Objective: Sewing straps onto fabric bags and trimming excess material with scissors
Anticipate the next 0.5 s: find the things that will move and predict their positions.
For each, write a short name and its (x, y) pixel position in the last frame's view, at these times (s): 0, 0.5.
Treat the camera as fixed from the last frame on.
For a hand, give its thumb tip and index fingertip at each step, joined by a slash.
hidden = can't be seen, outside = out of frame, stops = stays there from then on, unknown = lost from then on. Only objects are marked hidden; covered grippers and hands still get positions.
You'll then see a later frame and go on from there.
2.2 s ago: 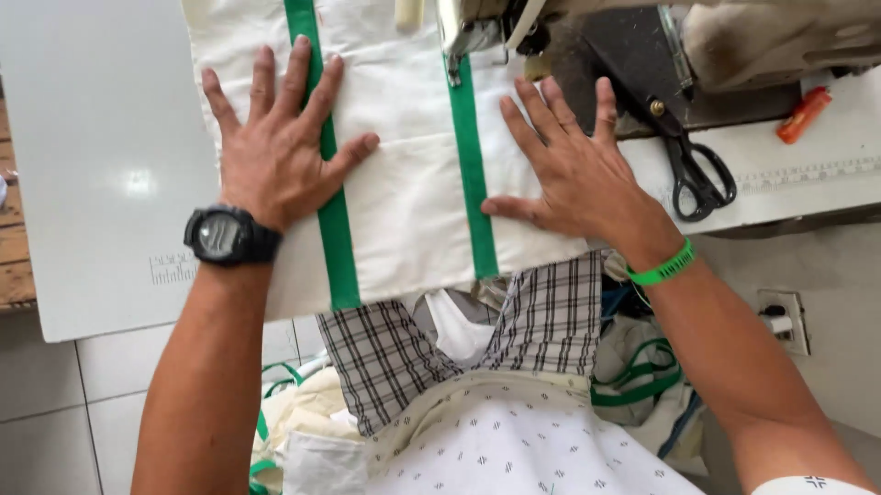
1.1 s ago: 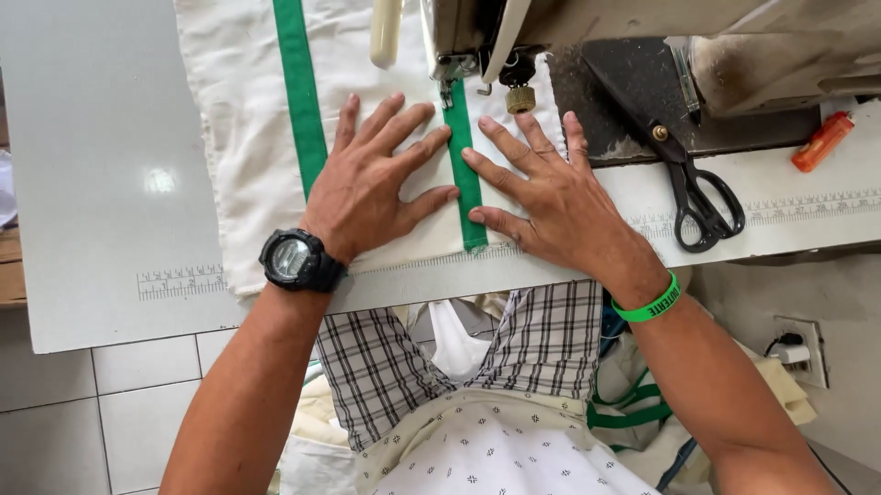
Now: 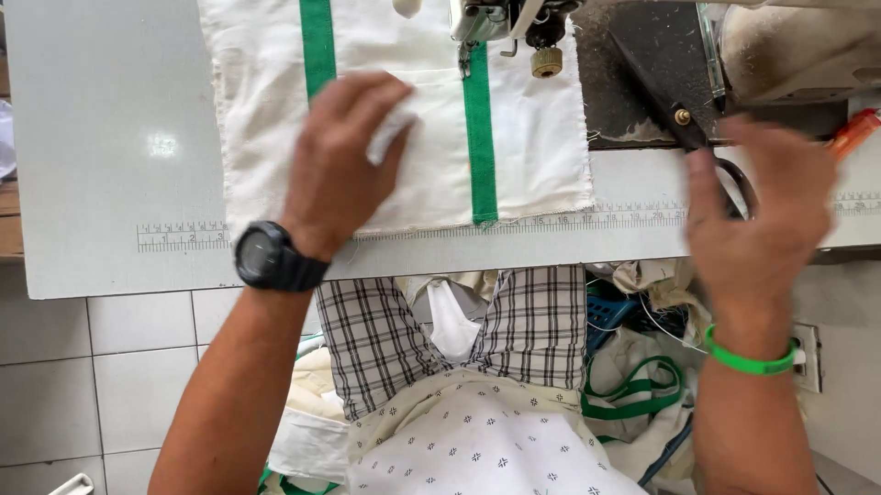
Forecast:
left hand: (422, 123)/(417, 91) (496, 204)/(483, 143)
right hand: (694, 157)/(729, 125) (805, 148)/outside

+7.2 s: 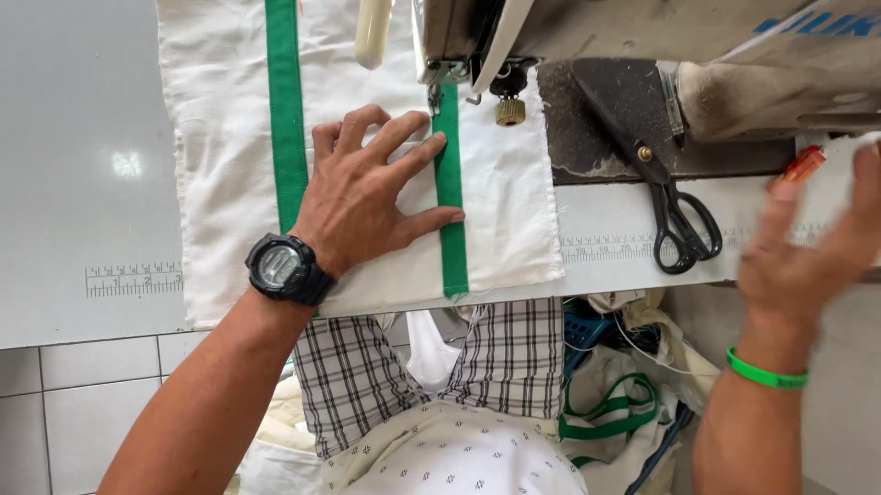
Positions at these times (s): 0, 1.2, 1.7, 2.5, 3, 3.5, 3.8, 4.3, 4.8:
white fabric bag with green straps: (361, 124) (357, 115) (363, 121) (364, 106) (366, 83) (352, 55) (352, 66) (349, 76) (348, 46)
left hand: (460, 221)/(440, 144) (457, 216)/(437, 136) (424, 185)/(428, 152) (443, 229)/(434, 179) (441, 200)/(416, 145) (441, 164)/(410, 106) (436, 139)/(404, 100) (429, 231)/(430, 178) (423, 199)/(424, 160)

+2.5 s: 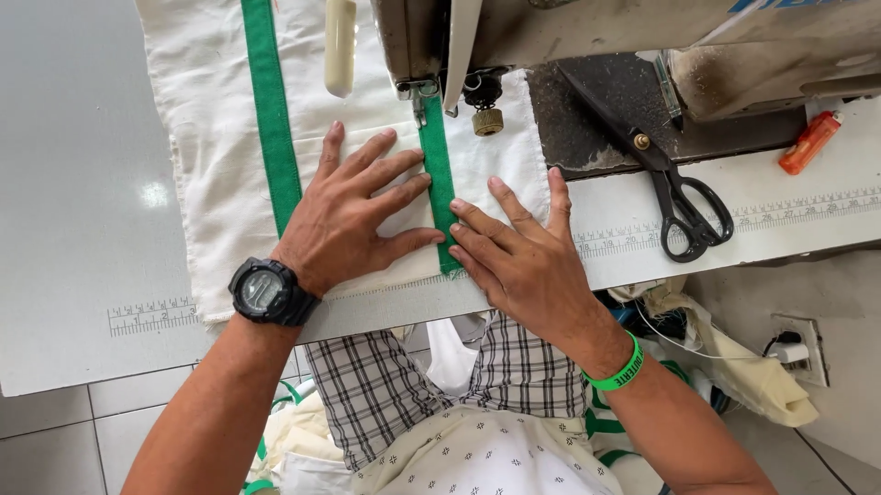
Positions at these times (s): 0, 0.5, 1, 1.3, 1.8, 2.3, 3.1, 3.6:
white fabric bag with green straps: (351, 124) (350, 101) (335, 74) (336, 85) (333, 96) (329, 66) stops
left hand: (442, 236)/(428, 187) (438, 207)/(407, 156) (434, 172)/(399, 117) (427, 148)/(391, 112) (427, 240)/(424, 186) (419, 208)/(417, 170) (402, 112)/(401, 108) (399, 107)/(419, 78)
right hand: (450, 253)/(449, 234) (448, 223)/(446, 202) (446, 188)/(442, 164) (453, 183)/(443, 149) (450, 221)/(444, 181) (444, 193)/(439, 153) (746, 130)/(842, 78) (760, 175)/(810, 99)

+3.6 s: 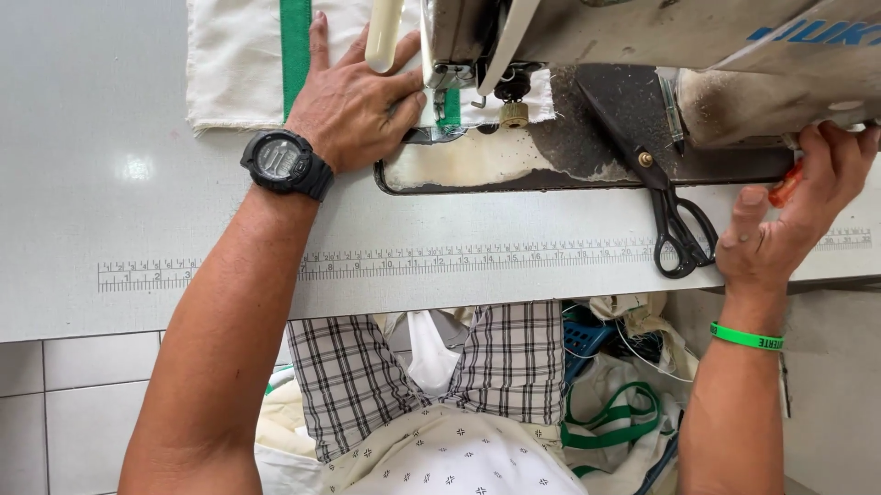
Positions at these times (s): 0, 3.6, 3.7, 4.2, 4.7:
white fabric bag with green straps: (358, 41) (117, 88) (125, 172) (238, 334) (230, 317)
large black scissors: (654, 173) (654, 173) (654, 173) (612, 245) (454, 341)
left hand: (420, 94)/(441, 71) (251, 34)/outside (208, 77)/(147, 54) (316, 268)/(274, 230) (308, 277)/(270, 260)
right hand: (754, 195)/(804, 132) outside (725, 251)/(735, 223) (613, 327)/(631, 269) (486, 392)/(476, 357)

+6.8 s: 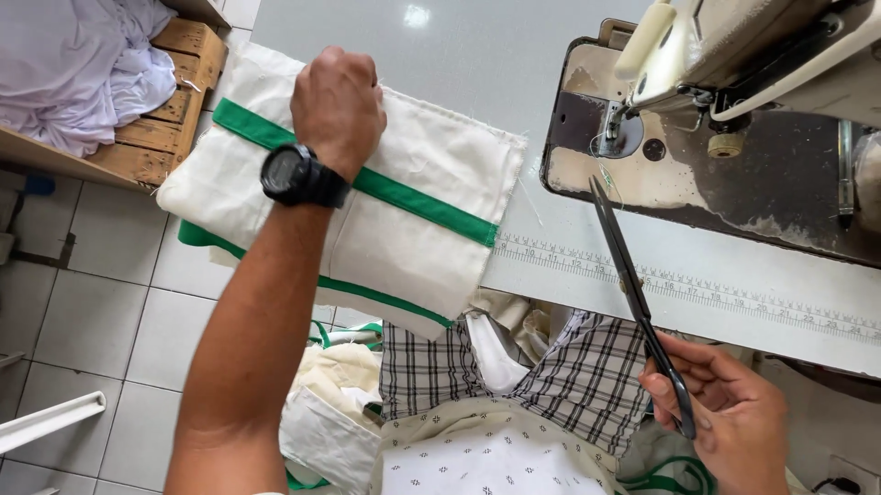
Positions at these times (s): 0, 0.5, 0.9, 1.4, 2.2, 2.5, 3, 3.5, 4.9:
white fabric bag with green straps: (344, 193) (336, 188) (356, 137) (414, 180) (418, 178) (313, 177) (307, 173) (300, 179) (309, 188)
large black scissors: (637, 300) (643, 302) (654, 291) (669, 294) (601, 306) (631, 313) (625, 335) (543, 290) (620, 404)
left hand: (380, 89)/(366, 90) (411, 111)/(345, 67) (507, 142)/(492, 50) (492, 99)/(483, 44) (345, 84)/(291, 74) (344, 183)/(344, 81) (486, 199)/(455, 128) (438, 113)/(431, 115) (437, 196)/(400, 129)
right hand: (646, 380)/(658, 339) (653, 387)/(668, 341) (660, 388)/(676, 338) (674, 388)/(688, 335) (645, 392)/(633, 324) (647, 408)/(659, 344) (643, 418)/(651, 360) (548, 362)/(554, 312) (661, 482)/(651, 431)

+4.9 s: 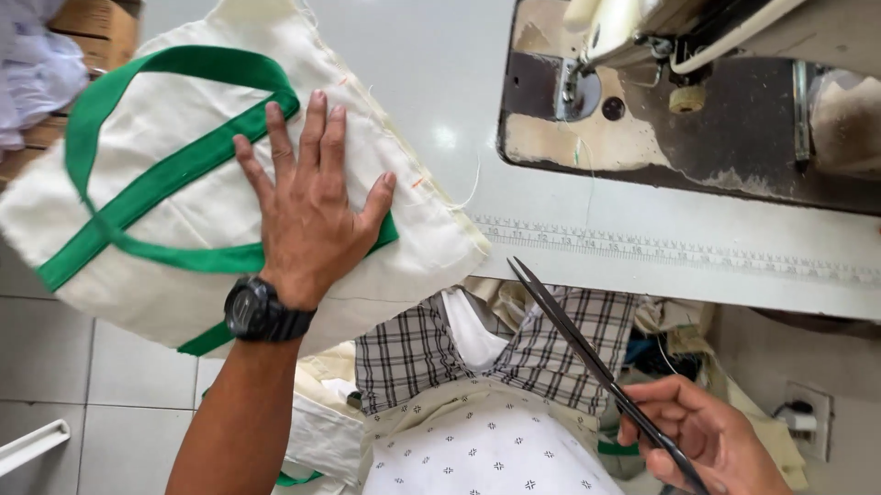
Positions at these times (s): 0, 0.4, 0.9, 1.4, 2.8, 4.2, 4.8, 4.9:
white fabric bag with green straps: (241, 186) (278, 170) (289, 167) (306, 181) (322, 198) (356, 231) stops
large black scissors: (600, 371) (546, 338) (560, 348) (547, 330) (525, 300) (511, 286) (524, 307) (550, 321)
left hand: (391, 180)/(340, 107) (427, 204)/(350, 117) (417, 197)/(359, 127) (419, 212)/(377, 144) (446, 211)/(407, 162) (446, 238)/(393, 158) (423, 216)/(369, 133) (428, 219)/(367, 132)
right hand: (645, 444)/(631, 394) (579, 412)/(571, 360) (595, 443)/(590, 384) (591, 418)/(586, 366) (559, 379)/(553, 335) (532, 370)/(536, 317) (557, 393)/(546, 329) (599, 396)/(573, 360)

